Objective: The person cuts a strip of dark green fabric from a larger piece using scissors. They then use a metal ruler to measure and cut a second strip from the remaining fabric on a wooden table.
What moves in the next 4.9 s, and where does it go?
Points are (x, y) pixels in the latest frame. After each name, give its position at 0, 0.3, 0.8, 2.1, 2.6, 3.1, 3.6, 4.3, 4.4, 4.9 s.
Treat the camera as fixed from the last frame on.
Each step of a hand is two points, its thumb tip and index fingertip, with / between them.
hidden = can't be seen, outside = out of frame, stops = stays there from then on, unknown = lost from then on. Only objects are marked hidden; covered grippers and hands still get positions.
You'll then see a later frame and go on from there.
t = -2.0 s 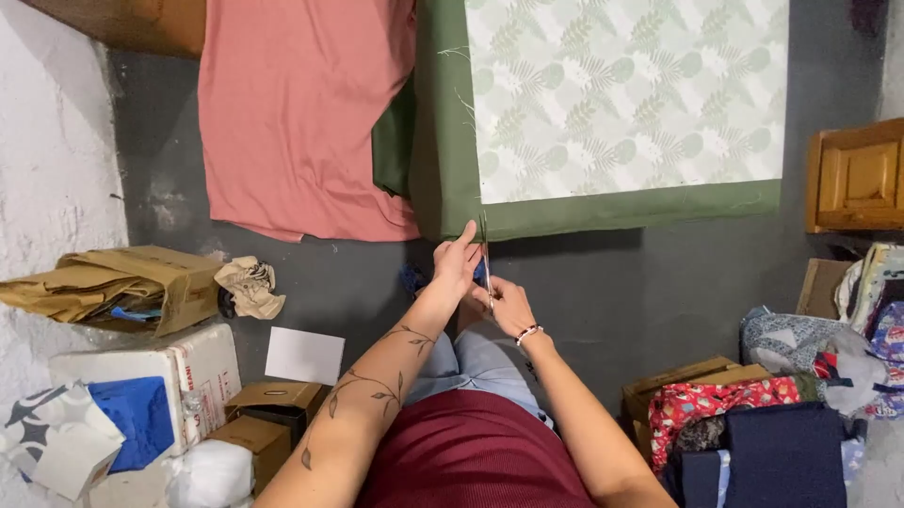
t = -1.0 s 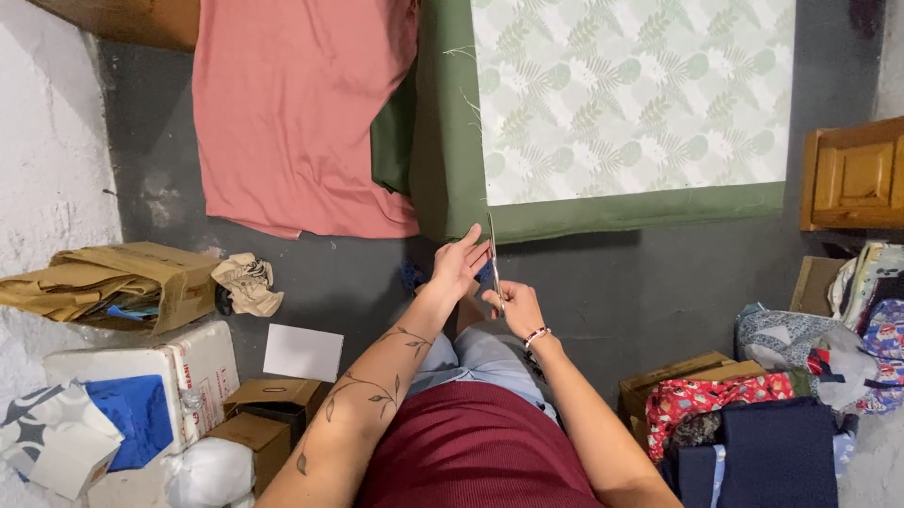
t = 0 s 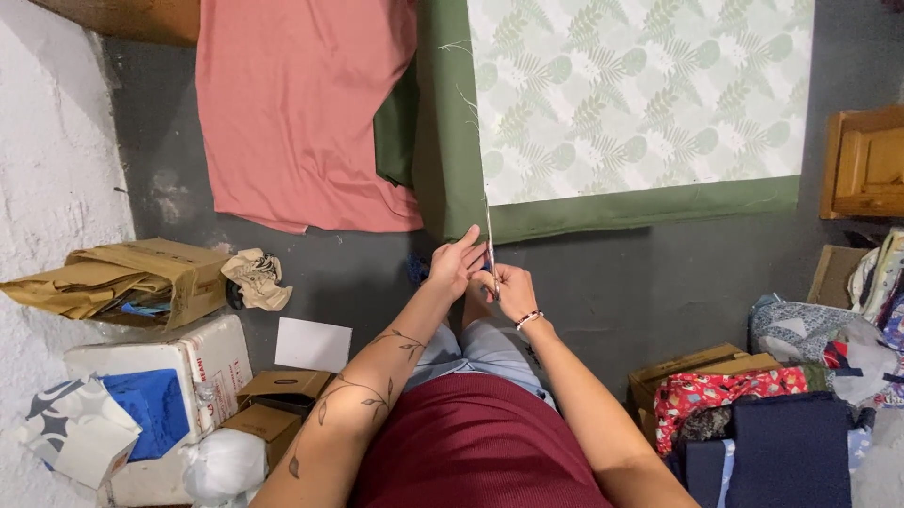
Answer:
metal scissors: (492, 254) (492, 245) (491, 239) (490, 209) (488, 206) (486, 197) (482, 178) (485, 176) (482, 175) (485, 166)
dark green fabric: (456, 144) (457, 144) (456, 144) (454, 136) (453, 135) (451, 137) (448, 129) (448, 109) (447, 106) (450, 94)
left hand: (479, 226)/(458, 241) (479, 225)/(461, 242) (479, 226)/(465, 242) (480, 232)/(463, 242) (480, 232)/(467, 243) (480, 229)/(465, 242) (476, 226)/(466, 242) (464, 186)/(456, 143) (458, 193)/(455, 147) (467, 190)/(450, 129)
right hand: (470, 270)/(489, 294) (469, 258)/(486, 282) (469, 256)/(487, 281) (468, 221)/(487, 248) (467, 222)/(485, 247) (462, 213)/(483, 239) (466, 191)/(479, 227) (462, 186)/(480, 217) (460, 179)/(477, 211) (463, 175)/(483, 205)

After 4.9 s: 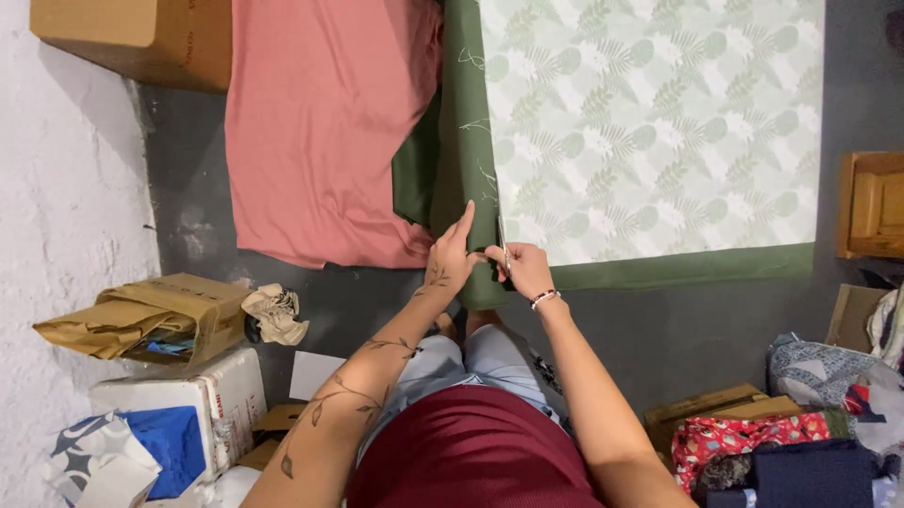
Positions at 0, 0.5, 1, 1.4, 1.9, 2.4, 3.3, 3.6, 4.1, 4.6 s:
metal scissors: (503, 240) (502, 230) (501, 218) (499, 208) (500, 196) (500, 182) (497, 169) (494, 154) (493, 139) (492, 129)
dark green fabric: (469, 169) (469, 147) (468, 132) (467, 132) (470, 130) (469, 127) (467, 121) (466, 118) stops
left hand: (484, 257)/(469, 202) (487, 213)/(472, 154) (487, 217)/(474, 157) (485, 214)/(472, 155) (478, 210)/(472, 155) (485, 215)/(472, 153) stops
right hand: (482, 249)/(500, 275) (481, 241)/(499, 266) (477, 230)/(497, 256) (475, 220)/(495, 247) (477, 206)/(497, 231) (477, 191)/(494, 218) (476, 180)/(496, 204) (473, 164)/(493, 190) (471, 148)/(490, 176) (470, 138)/(491, 168)

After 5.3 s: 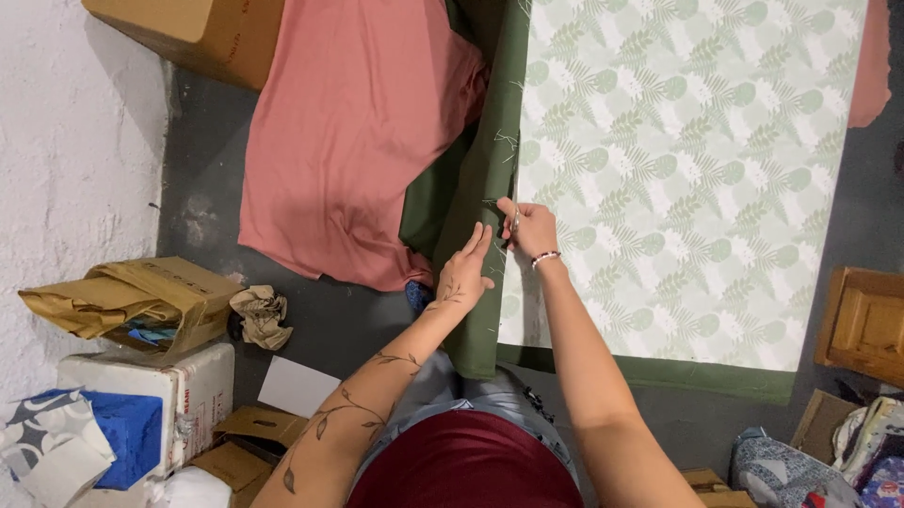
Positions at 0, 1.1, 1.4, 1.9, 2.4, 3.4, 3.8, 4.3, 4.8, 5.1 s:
metal scissors: (516, 198) (520, 165) (518, 164) (520, 146) (519, 147) (524, 119) (522, 110) (525, 104) (527, 89) (528, 89)
dark green fabric: (490, 183) (492, 170) (487, 167) (488, 163) (486, 159) (489, 161) (487, 155) (490, 152) (497, 141) (499, 109)
left hand: (497, 287)/(488, 226) (500, 292)/(489, 229) (494, 289)/(490, 229) (496, 289)/(489, 230) (496, 291)/(490, 230) (496, 294)/(490, 231) (501, 284)/(488, 229) (495, 223)/(477, 202) (499, 220)/(484, 206) (493, 134)/(477, 110)
right hand: (494, 198)/(505, 230) (499, 170)/(509, 203) (494, 169)/(508, 199) (500, 149)/(509, 183) (494, 151)/(511, 183) (504, 119)/(511, 162) (496, 112)/(511, 148) (501, 107)/(516, 142) (501, 90)/(516, 127) (503, 90)/(517, 126)

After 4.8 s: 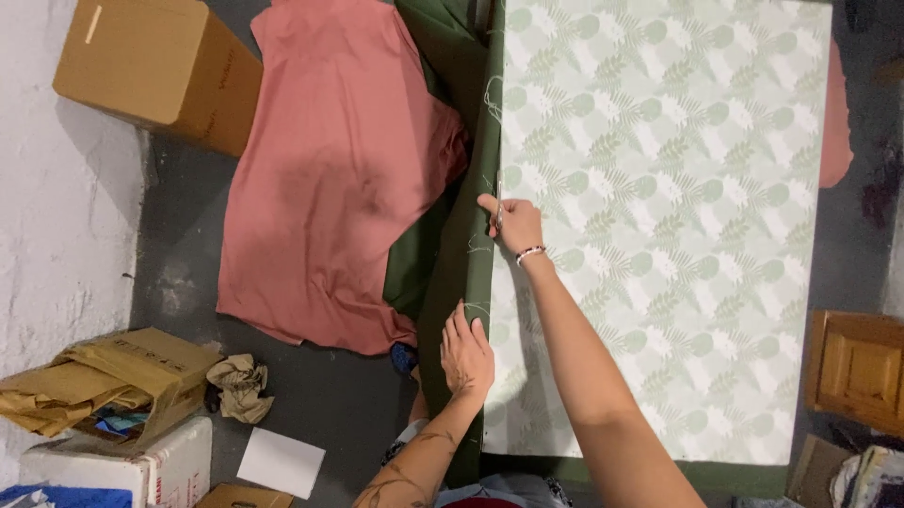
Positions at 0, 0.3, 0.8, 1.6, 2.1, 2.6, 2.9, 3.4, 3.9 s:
metal scissors: (499, 195) (499, 192) (499, 188) (499, 173) (501, 172) (501, 152) (502, 156) (503, 148) (501, 148)
dark green fabric: (472, 240) (471, 217) (485, 173) (488, 161) (489, 159) (490, 149) (491, 149) (490, 142) (490, 139)
left hand: (477, 321)/(461, 304) (466, 243)/(449, 217) (495, 102)/(483, 103) (486, 124)/(484, 119) (483, 125)/(479, 117) (493, 89)/(487, 100) (493, 96)/(485, 105) stops
right hand: (472, 197)/(490, 229) (475, 195)/(491, 227) (479, 192)/(488, 224) (474, 176)/(488, 208) (482, 186)/(490, 217) (491, 163)/(492, 196) (484, 154)/(491, 188) (482, 148)/(495, 181) (480, 148)/(492, 180)

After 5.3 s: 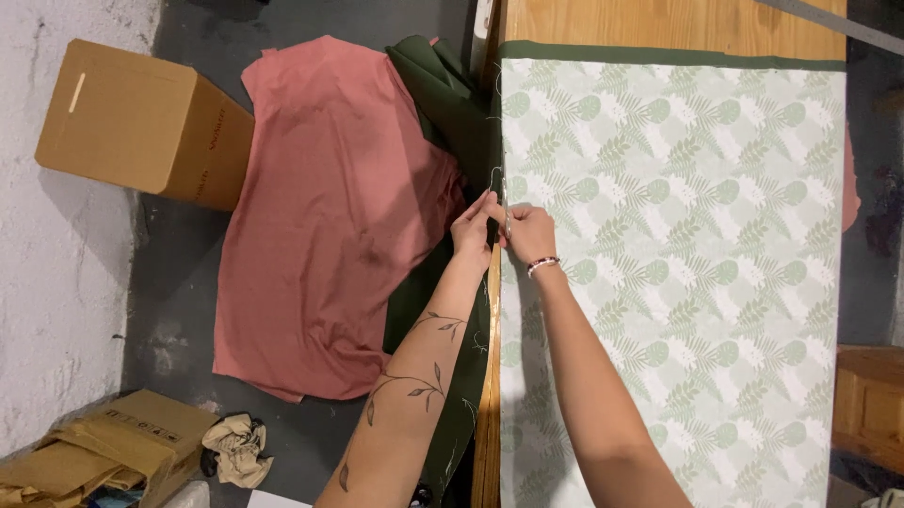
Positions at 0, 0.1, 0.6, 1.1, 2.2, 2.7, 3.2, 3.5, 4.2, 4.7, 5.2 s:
metal scissors: (506, 203) (504, 201) (502, 203) (708, 250) (632, 270) (513, 208) (510, 197) (508, 195) (506, 183) (508, 176) (509, 170)
left hand: (494, 194)/(489, 193) (495, 192)/(489, 192) (492, 191)/(486, 192) (492, 191)/(484, 186) (505, 200)/(479, 185) (506, 209)/(490, 190) (495, 206)/(489, 196) stops
right hand: (487, 207)/(498, 238) (485, 206)/(495, 237) (485, 205)/(494, 236) (671, 267)/(722, 255) (600, 280)/(607, 288) (497, 215)/(517, 260) (487, 198)/(497, 230) (484, 201)/(496, 233) (483, 186)/(499, 224) (489, 180)/(501, 222) (486, 174)/(502, 211)

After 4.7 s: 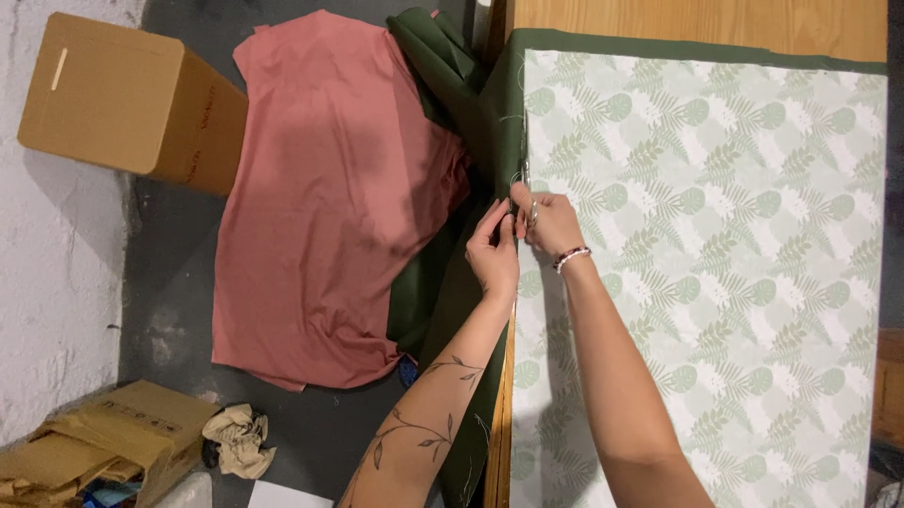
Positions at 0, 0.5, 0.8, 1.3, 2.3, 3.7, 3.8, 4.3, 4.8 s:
metal scissors: (528, 181) (529, 174) (530, 162) (528, 152) (529, 127) (528, 133) (525, 135) (526, 135) (528, 121)
right hand: (507, 184)/(518, 230) (504, 178)/(520, 217) (508, 160)/(519, 206) (507, 154)/(520, 197) (512, 128)/(521, 176) (506, 133)/(518, 176) (504, 133)/(517, 178) (500, 137)/(515, 178) (513, 121)/(517, 173)

